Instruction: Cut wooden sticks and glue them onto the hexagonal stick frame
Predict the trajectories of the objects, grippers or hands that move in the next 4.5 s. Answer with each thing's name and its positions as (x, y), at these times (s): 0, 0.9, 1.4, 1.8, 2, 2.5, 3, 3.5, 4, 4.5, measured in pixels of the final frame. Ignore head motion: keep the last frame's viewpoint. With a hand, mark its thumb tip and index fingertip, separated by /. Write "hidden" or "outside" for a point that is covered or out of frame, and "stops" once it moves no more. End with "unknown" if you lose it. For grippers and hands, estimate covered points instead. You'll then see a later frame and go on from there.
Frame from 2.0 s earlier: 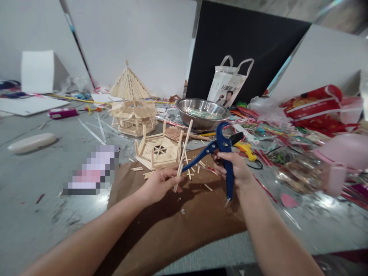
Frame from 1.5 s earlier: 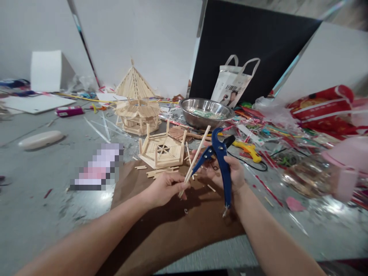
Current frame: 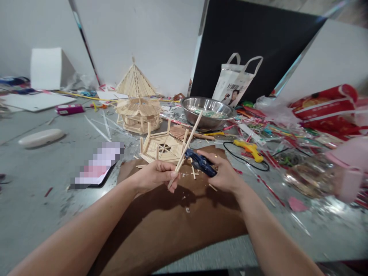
blue cutting pliers: (200, 162) (196, 171) (196, 172) (195, 170) (194, 166) stops
bunch of wooden sticks: (185, 153) (193, 162) (195, 165) (193, 161) (192, 158) (192, 155) (189, 154) (192, 152) (196, 154) (195, 154)
left hand: (179, 175)/(177, 183) (180, 181)/(179, 189) (181, 184)/(178, 192) (182, 180)/(178, 189) (182, 176)/(178, 185) (181, 170)/(178, 179) (180, 168)/(174, 175) (178, 166)/(171, 175) (182, 167)/(175, 177) (181, 167)/(174, 176)
right hand: (209, 176)/(197, 152) (206, 183)/(192, 161) (206, 183)/(191, 162) (206, 180)/(192, 161) (205, 179)/(191, 161) (202, 176)/(197, 167) (197, 176)/(199, 171) (197, 177)/(194, 165) (199, 176)/(195, 158) (198, 176)/(195, 161)

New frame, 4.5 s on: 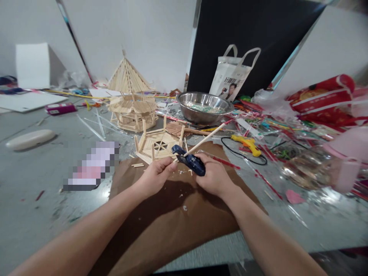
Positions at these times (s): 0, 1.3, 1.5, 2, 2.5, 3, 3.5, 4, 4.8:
blue cutting pliers: (191, 161) (190, 162) (190, 162) (190, 161) (192, 161) (192, 162) (192, 162) (201, 177) (202, 193)
bunch of wooden sticks: (191, 151) (192, 149) (191, 149) (192, 150) (193, 151) (195, 151) (193, 150) (189, 157) (188, 174)
left hand: (177, 165)/(170, 174) (170, 164)/(169, 167) (171, 164)/(168, 171) (173, 164)/(165, 172) (176, 164)/(168, 173) (178, 165)/(175, 174) (177, 164)/(174, 173) (180, 168)/(177, 179) (178, 186)/(176, 195)
right hand: (195, 173)/(192, 158) (194, 174)/(195, 169) (193, 174)/(195, 169) (195, 173)/(192, 161) (196, 173)/(191, 159) (196, 175)/(191, 157) (196, 174)/(193, 163) (201, 187)/(203, 192) (199, 200)/(203, 204)

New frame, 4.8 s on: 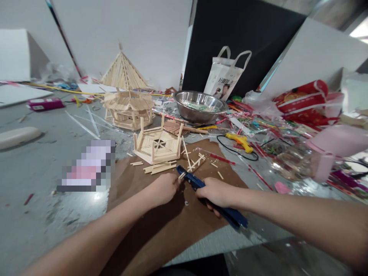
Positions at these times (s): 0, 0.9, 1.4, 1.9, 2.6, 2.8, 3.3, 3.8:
blue cutting pliers: (202, 188) (202, 189) (207, 193) (205, 192) (201, 191) (202, 193) (213, 181) (216, 159)
bunch of wooden sticks: (189, 170) (188, 170) (190, 171) (189, 174) (186, 172) (183, 177) (181, 173) (179, 169)
left hand: (179, 182)/(177, 191) (179, 182)/(177, 191) (179, 181)/(178, 187) (182, 182)/(178, 191) (179, 182)/(176, 190) (181, 180)/(178, 190) (186, 176)/(183, 186) (184, 169)/(183, 176)
right hand: (200, 195)/(204, 198) (199, 196)/(203, 199) (202, 201)/(205, 203) (206, 206)/(208, 201) (198, 178)/(203, 193) (198, 178)/(202, 193) (211, 171)/(212, 184) (212, 162)/(219, 153)

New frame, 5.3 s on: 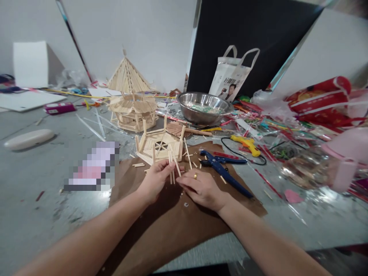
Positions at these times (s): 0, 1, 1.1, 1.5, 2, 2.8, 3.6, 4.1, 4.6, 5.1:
bunch of wooden sticks: (173, 167) (173, 169) (174, 169) (174, 170) (174, 170) (183, 176) (183, 175) (182, 182) (182, 183) (177, 169)
left hand: (177, 164)/(179, 167) (179, 165)/(178, 165) (179, 166)/(178, 166) (181, 168)/(180, 168) (181, 168)/(180, 169) (186, 181)/(184, 188) (184, 181)/(184, 188) (188, 182)/(187, 188) (188, 183)/(189, 188) (180, 176)/(180, 180)
right hand: (183, 185)/(177, 183) (179, 187)/(184, 187) (179, 186)/(184, 188) (179, 187)/(184, 188) (179, 190)/(183, 187) (185, 177)/(185, 177) (184, 177)/(185, 177) (183, 176)/(185, 177) (187, 170)/(186, 172) (192, 165)/(193, 167)

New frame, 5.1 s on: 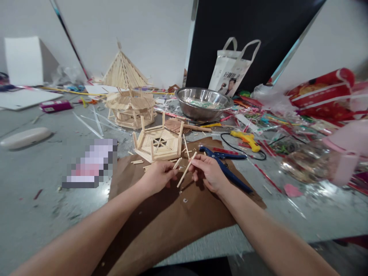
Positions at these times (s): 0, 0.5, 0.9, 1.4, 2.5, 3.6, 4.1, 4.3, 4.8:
blue cutting pliers: (221, 163) (221, 163) (221, 163) (221, 163) (219, 172) (208, 185) (208, 186) (208, 190) (207, 195)
short wooden stick: (187, 169) (184, 169) (186, 165) (182, 164) (182, 159) (181, 167) (181, 168) (182, 172) (184, 178)
left hand: (179, 172)/(179, 177) (171, 172)/(180, 166) (180, 172)/(182, 171) (178, 171)/(178, 176) (176, 168)/(177, 171) (179, 171)/(178, 179) (179, 173)/(177, 181) (180, 175)/(177, 184) (180, 183)/(179, 184)
right hand: (191, 160)/(191, 163) (190, 163)/(189, 164) (188, 164)/(187, 167) (225, 176)/(227, 152) (230, 188)/(214, 169) (220, 205)/(207, 196) (219, 204)/(208, 199) (221, 208)/(210, 203) (207, 202)/(211, 198)

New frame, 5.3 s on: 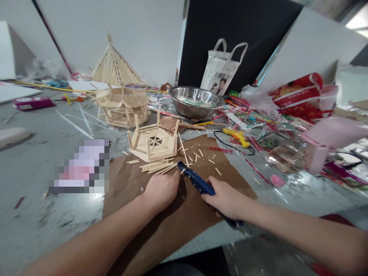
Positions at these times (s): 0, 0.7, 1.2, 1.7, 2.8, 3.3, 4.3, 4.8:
blue cutting pliers: (204, 188) (207, 188) (217, 152) stops
long wooden stick: hidden hidden hidden hidden (199, 126) (204, 139) (186, 149) (187, 149)
left hand: (175, 180)/(176, 179) (174, 176)/(171, 178) (170, 171)/(164, 174) (166, 169)/(162, 171) (166, 170)/(162, 171) (164, 171)/(163, 172) (179, 169)/(177, 170) (177, 172)/(179, 172)
right hand: (203, 194)/(207, 192) (205, 195)/(208, 193) (211, 158)/(222, 151) (197, 154)/(200, 153) (201, 148)/(199, 149) (191, 155)/(190, 159) (179, 174)/(174, 177) (179, 174)/(175, 177)

